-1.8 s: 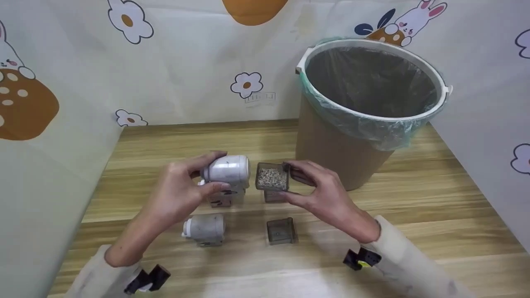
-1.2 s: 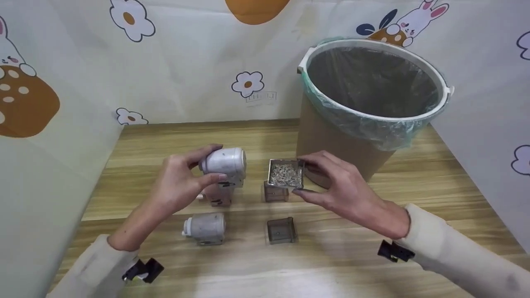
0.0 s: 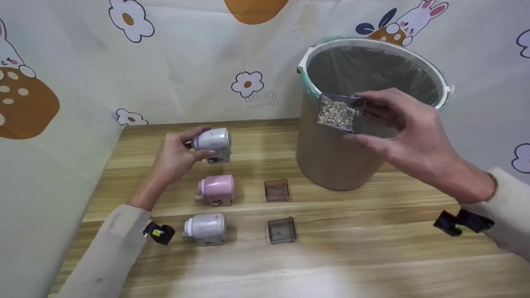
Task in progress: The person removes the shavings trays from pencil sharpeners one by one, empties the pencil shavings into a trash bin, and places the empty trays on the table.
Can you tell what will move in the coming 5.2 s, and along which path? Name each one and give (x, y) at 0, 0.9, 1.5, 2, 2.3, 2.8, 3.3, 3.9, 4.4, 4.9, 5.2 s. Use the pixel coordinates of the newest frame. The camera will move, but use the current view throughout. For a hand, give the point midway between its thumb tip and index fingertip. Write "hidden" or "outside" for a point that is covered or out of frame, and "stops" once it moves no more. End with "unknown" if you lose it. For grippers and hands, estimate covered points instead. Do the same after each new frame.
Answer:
gray and white pencil sharpener: (214, 145) (218, 154) (218, 157) (219, 159) stops
translucent gray shavings tray: (340, 113) (374, 73) (384, 63) (396, 61) (398, 62) (395, 70) (398, 69) (402, 63) (404, 66) (397, 80) (398, 79)
left hand: (208, 143) (212, 154) (213, 157) (214, 161) stops
right hand: (349, 124) (385, 83) (394, 70) (403, 66) (407, 66) (403, 69) (396, 74) (399, 75) (400, 78) (409, 81) (415, 84)

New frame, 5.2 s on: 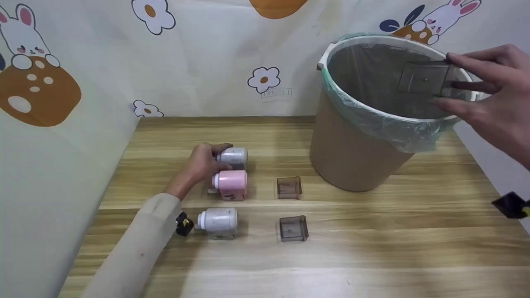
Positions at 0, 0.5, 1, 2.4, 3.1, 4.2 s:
translucent gray shavings tray: (425, 79) (418, 83) (399, 99) (330, 130) (314, 137) (295, 139)
right hand: (442, 84) (430, 91) (412, 108) (340, 138) (323, 142) (300, 142)

